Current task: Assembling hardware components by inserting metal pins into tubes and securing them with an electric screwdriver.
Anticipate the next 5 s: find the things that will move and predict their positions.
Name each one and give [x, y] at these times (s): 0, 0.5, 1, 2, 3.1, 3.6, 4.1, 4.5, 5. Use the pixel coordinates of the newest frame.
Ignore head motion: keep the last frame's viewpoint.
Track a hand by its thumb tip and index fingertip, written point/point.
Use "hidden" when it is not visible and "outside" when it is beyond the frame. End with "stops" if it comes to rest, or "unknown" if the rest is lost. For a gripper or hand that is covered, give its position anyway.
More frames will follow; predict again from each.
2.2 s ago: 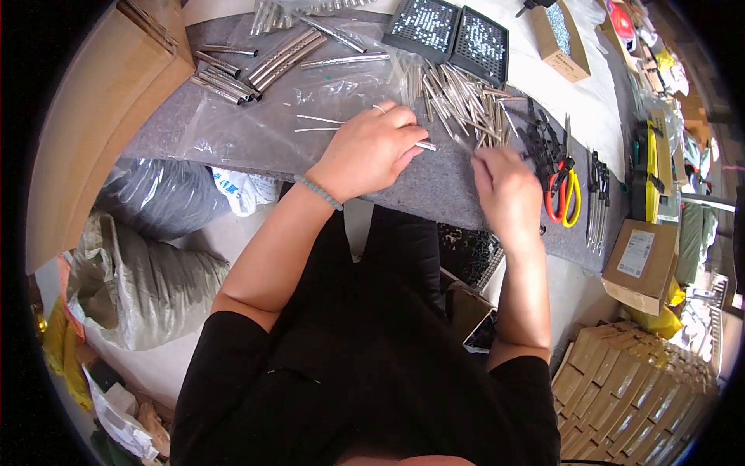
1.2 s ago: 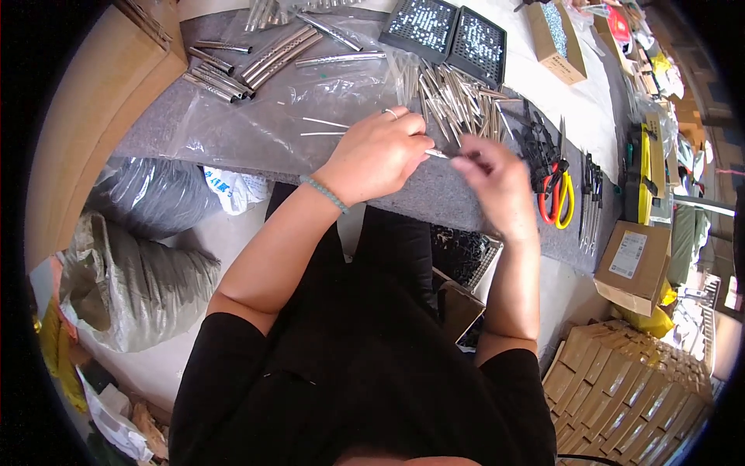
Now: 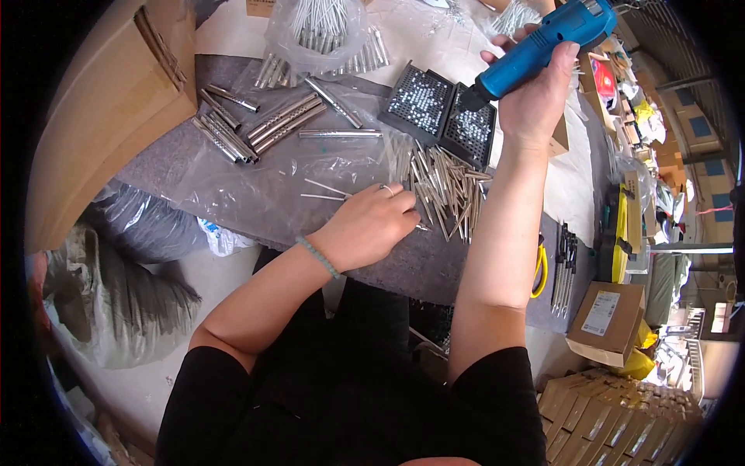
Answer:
blue electric screwdriver: [540, 49] [511, 54] [505, 56] [525, 118] [520, 126] [522, 125] [531, 143] [528, 167] [526, 169]
right hand: [577, 51]/[524, 24] [502, 33]/[491, 42] [494, 34]/[483, 44] [557, 102]/[503, 91] [546, 115]/[494, 102] [550, 117]/[495, 100] [539, 126]/[507, 127] [527, 159]/[495, 150] [516, 167]/[495, 151]

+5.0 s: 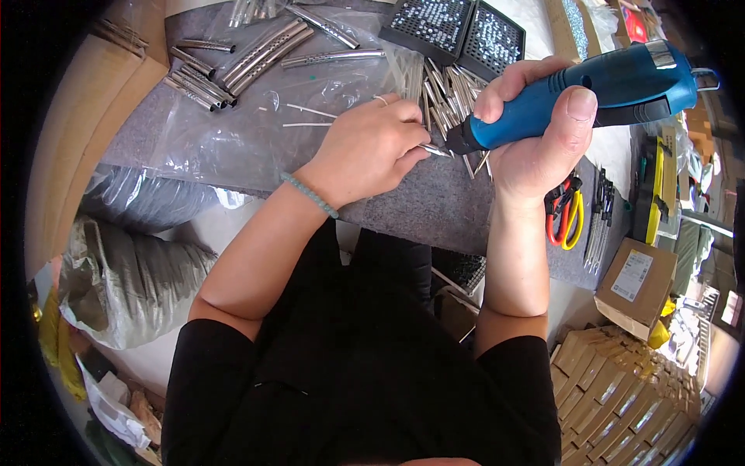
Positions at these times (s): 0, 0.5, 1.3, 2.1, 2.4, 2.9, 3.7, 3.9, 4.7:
blue electric screwdriver: [573, 98] [570, 92] [602, 12] [577, 10] [594, 15] [582, 33] [584, 42] [597, 62] [573, 90]
left hand: [420, 156]/[422, 143] [418, 157]/[421, 144] [419, 160]/[419, 147] [419, 161]/[420, 145] [425, 158]/[424, 135] [431, 123]/[426, 104] [430, 123]/[421, 105] [424, 148]/[426, 129] [423, 149]/[426, 137]
right hand: [568, 89]/[535, 67] [584, 101]/[513, 59] outside outside outside [645, 23]/outside [654, 43]/outside [652, 58]/[565, 15] [599, 89]/[532, 56]

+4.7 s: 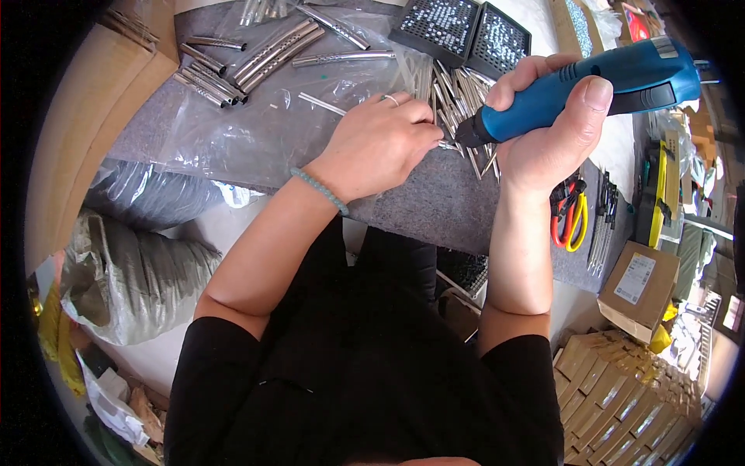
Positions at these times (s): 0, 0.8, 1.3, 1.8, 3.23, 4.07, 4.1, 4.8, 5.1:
blue electric screwdriver: [577, 92] [577, 90] [588, 106] [585, 103] [580, 104] [561, 94] [561, 88] [634, 15] outside
left hand: [430, 149]/[434, 138] [428, 149]/[429, 136] [427, 148]/[428, 138] [439, 150]/[436, 132] [429, 152]/[430, 140] [432, 151]/[429, 141] [431, 151]/[428, 142] [422, 148]/[425, 130] [307, 73]/[304, 67]
right hand: [602, 91]/[537, 59] [572, 79]/[541, 61] [624, 117]/[562, 60] [650, 125]/[559, 51] [595, 111]/[543, 66] [594, 125]/[524, 52] [593, 118]/[521, 51] unknown

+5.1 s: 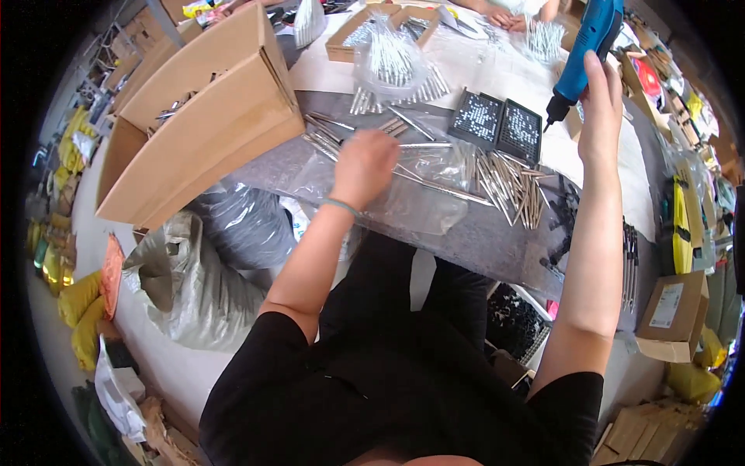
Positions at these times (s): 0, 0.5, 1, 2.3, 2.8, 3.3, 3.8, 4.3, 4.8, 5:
blue electric screwdriver: [584, 52] [543, 74] stops
pair of metal pins with white wires: [435, 185] [435, 185] [435, 185] [470, 250] [475, 241] [472, 244] [469, 241] [459, 238] [462, 234] [463, 229]
long black plastic housing: hidden hidden [585, 188] [398, 190] [418, 198] [428, 199] [434, 201] [444, 201] [441, 198] [439, 196]
left hand: [397, 151]/[394, 147] [348, 131]/[346, 127] [445, 205]/[445, 197] [400, 197]/[413, 173] [426, 209]/[433, 182] [429, 209]/[441, 185] [448, 226]/[463, 198] [451, 228]/[469, 211] [444, 219]/[468, 214] [443, 217]/[468, 211]
right hand: [588, 60]/[591, 58] [567, 218]/[570, 208] [587, 203]/[591, 198] [466, 254]/[468, 245] [470, 249]/[474, 239] [469, 251]/[469, 242] [465, 250]/[461, 241] [453, 257]/[454, 248] [466, 245]/[459, 241] [464, 244]/[461, 236]

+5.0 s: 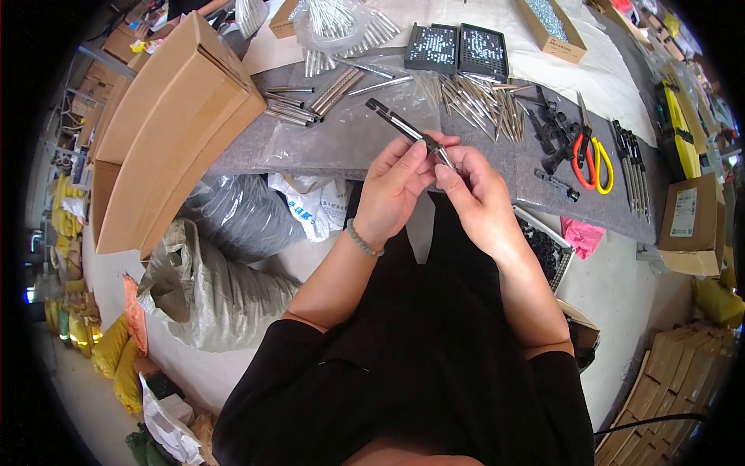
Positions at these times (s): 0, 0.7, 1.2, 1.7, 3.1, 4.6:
pair of metal pins with white wires: [439, 154] [434, 159] [427, 157] [427, 157] [636, 176] [619, 169]
long black plastic housing: [403, 125] [399, 129] [391, 132] [392, 129] [625, 142] [610, 131]
left hand: [412, 145]/[439, 133] [418, 156]/[437, 147] [409, 154]/[430, 139] [407, 151]/[429, 140] [436, 161]/[441, 141] [371, 70]/[350, 57]
right hand: [442, 168]/[439, 162] [437, 170]/[438, 163] [430, 171]/[440, 155] [428, 169]/[433, 152] [621, 171]/[627, 156] [384, 19]/[370, 8]

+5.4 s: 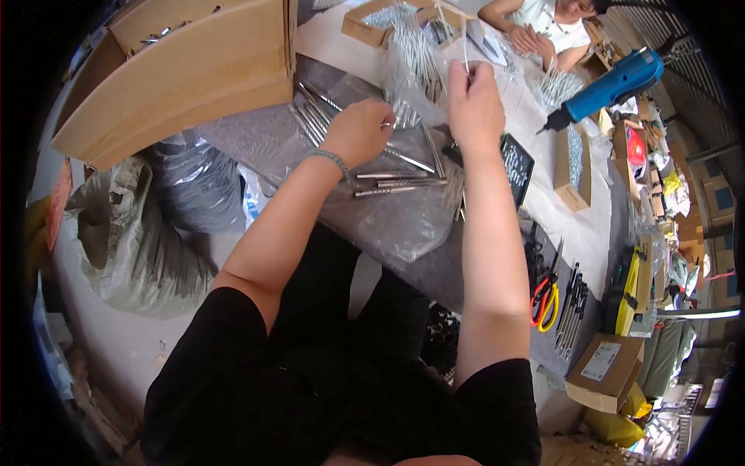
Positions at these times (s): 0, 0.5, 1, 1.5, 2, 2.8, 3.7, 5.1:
pair of metal pins with white wires: [466, 65] [470, 229] [445, 262] [453, 265] [484, 275] [483, 287] [453, 251] [458, 278]
perforated shiny metal tube: [387, 126] [390, 146] [404, 195] [405, 196] [417, 217] [416, 240] [440, 221] [443, 245]
left hand: [387, 130]/[388, 123] [379, 171]/[382, 155] [434, 222]/[448, 229] [436, 224]/[450, 230] [425, 231]/[430, 219] [393, 220]/[418, 205] [443, 222]/[450, 219] [415, 204]/[442, 207]
right hand: [466, 68]/[467, 75] [468, 242]/[457, 234] [451, 268]/[442, 263] [453, 268]/[453, 259] [482, 280]/[487, 272] [483, 294]/[484, 289] [442, 252]/[463, 223] [445, 275]/[449, 266]

